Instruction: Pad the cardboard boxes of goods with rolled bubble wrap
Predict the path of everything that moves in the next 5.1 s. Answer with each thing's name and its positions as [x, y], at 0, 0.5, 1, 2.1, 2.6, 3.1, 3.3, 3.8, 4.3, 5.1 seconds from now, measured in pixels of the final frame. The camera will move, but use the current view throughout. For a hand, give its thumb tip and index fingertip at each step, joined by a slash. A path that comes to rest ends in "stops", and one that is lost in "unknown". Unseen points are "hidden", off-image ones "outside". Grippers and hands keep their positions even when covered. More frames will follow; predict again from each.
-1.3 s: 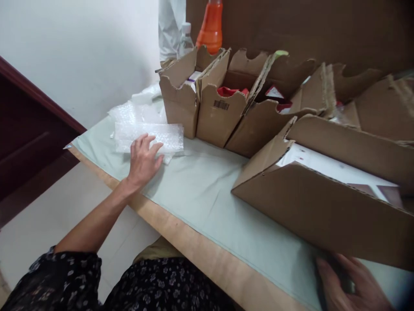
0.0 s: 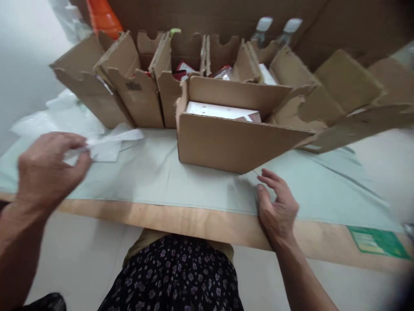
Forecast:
wide bubble wrap sheet: [103, 143] [192, 199] [195, 207] [195, 186] [190, 203] [186, 217] [187, 213] [185, 202] [190, 203] [188, 209]
left hand: [93, 153]/[97, 151] [190, 242]/[196, 237] [157, 228]/[167, 230] [162, 185]/[159, 174] [161, 182]/[162, 174] [159, 235]/[176, 226] [171, 256]/[181, 246] [177, 218]/[181, 217] [178, 222]/[186, 212] [187, 219]/[178, 185]
right hand: [260, 185]/[256, 178] [243, 202]/[240, 182] [235, 235]/[230, 206] [222, 193]/[230, 180] [217, 223]/[222, 200] [198, 249]/[190, 240] [204, 242]/[192, 235] [196, 242]/[187, 230] [199, 219]/[191, 210] [201, 224]/[195, 209]

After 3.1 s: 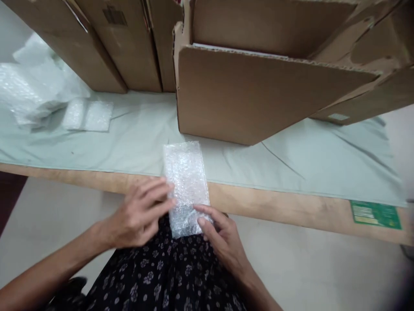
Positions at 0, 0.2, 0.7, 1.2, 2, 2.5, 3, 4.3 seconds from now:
cardboard box with white carton: [259, 76] [259, 76] [259, 76] [259, 76] [259, 76] [259, 76] [256, 92] [272, 64]
wide bubble wrap sheet: [186, 188] [189, 184] [187, 173] [192, 175] [188, 181] [231, 187] hidden [324, 59]
left hand: [159, 205]/[176, 197] [171, 222]/[181, 215] [177, 189]/[181, 188] [178, 193]/[187, 184] [187, 190]/[178, 157] [217, 194]/[223, 139] [299, 63]/[307, 82] [269, 79]/[276, 88]
right hand: [197, 217]/[190, 209] [204, 211]/[193, 205] [196, 211]/[188, 200] [200, 191]/[191, 181] [202, 195]/[196, 181] [240, 199]/[233, 179] unknown

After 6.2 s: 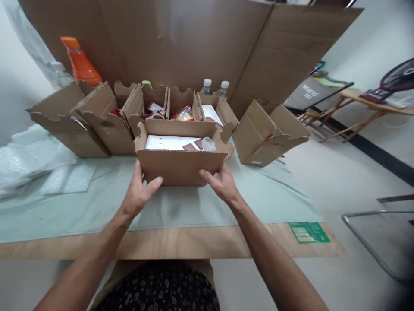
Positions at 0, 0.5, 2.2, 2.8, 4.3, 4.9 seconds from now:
cardboard box with white carton: [182, 157] [143, 128] hidden [247, 138] stops
taped cardboard box with white carton: [215, 112] [215, 112] [215, 112] [215, 112] [253, 218] [185, 159]
left hand: [160, 176]/[149, 153] [125, 181]/[97, 139] [248, 244]/[267, 211] [250, 208]/[249, 192] [200, 212]/[188, 183] [162, 183]/[150, 163]
right hand: [200, 170]/[206, 156] [190, 155]/[204, 130] unknown

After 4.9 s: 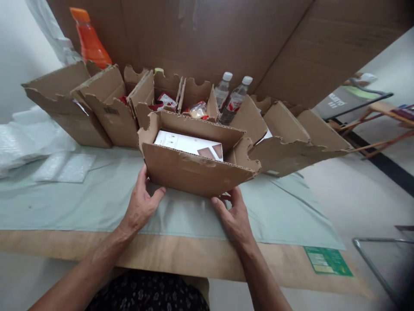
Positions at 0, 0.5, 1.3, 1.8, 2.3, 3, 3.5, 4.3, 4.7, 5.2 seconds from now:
taped cardboard box with white carton: [194, 160] [233, 148] [205, 162] [199, 163] [196, 166] [202, 157] [202, 154] stops
small bubble wrap strip: [65, 168] [65, 168] [65, 168] [65, 168] [65, 168] [65, 168] [63, 165] [164, 217] [167, 212] [166, 217]
white product carton: [190, 146] [190, 146] [190, 146] [190, 146] [195, 143] [203, 142] stops
left hand: [165, 183]/[154, 160] [161, 197]/[143, 159] [167, 196]/[157, 168] [167, 191]/[155, 166] [165, 188]/[159, 168] [168, 190]/[156, 163] [84, 180]/[80, 169] [165, 233]/[167, 220] [135, 205]/[134, 190] [137, 209]/[131, 209]
right hand: [215, 194]/[221, 180] [226, 200]/[242, 178] [213, 199]/[220, 186] [221, 137]/[199, 136] [160, 132]/[179, 141] [224, 186]/[229, 170] [208, 218]/[208, 211] [183, 216]/[179, 208] [195, 214]/[192, 206] [195, 214]/[195, 207]

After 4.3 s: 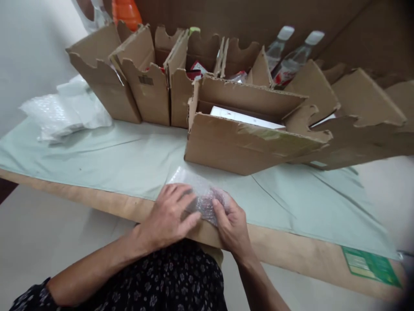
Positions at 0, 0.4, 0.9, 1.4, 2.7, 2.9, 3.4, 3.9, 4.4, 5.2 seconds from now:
small bubble wrap strip: [197, 194] [196, 192] [202, 197] [79, 151] stops
long bubble wrap strip: hidden hidden hidden [45, 113] [146, 161] [160, 161] [196, 193] [201, 193] [202, 191] [165, 190]
left hand: [196, 209]/[197, 197] [166, 180]/[164, 166] [169, 184]/[163, 183] [59, 135]/[45, 121] [105, 144]/[111, 140] [147, 163]/[155, 155] [157, 182]/[151, 174] [182, 193]/[191, 176] [182, 200]/[189, 178] [154, 148]/[160, 132]
right hand: [215, 196]/[208, 188] [226, 196]/[221, 188] [226, 196]/[223, 189] [200, 187]/[201, 180] [212, 208]/[203, 193] [188, 212]/[189, 158] [232, 192]/[230, 185] [195, 196]/[191, 179] [246, 212]/[239, 194] [189, 229]/[176, 219]

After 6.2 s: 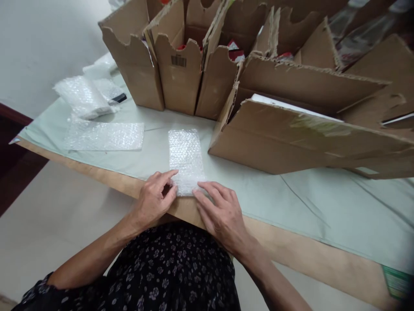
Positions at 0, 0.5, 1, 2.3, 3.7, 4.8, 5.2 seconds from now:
taped cardboard box with white carton: [294, 125] [294, 125] [294, 125] [294, 125] [294, 125] [348, 26] [328, 112]
long bubble wrap strip: [186, 164] [184, 168] [182, 167] [188, 182] [256, 85] outside outside
left hand: [174, 183]/[180, 172] [176, 197]/[182, 189] [177, 186]/[180, 177] [185, 181]/[178, 162] [210, 167]/[215, 154] [234, 139]/[211, 74] [227, 183]/[212, 126]
right hand: [201, 200]/[191, 192] [198, 190]/[187, 191] [195, 188]/[186, 185] [200, 192]/[195, 184] [240, 88]/[248, 94] [412, 144]/outside [391, 195]/[397, 159]

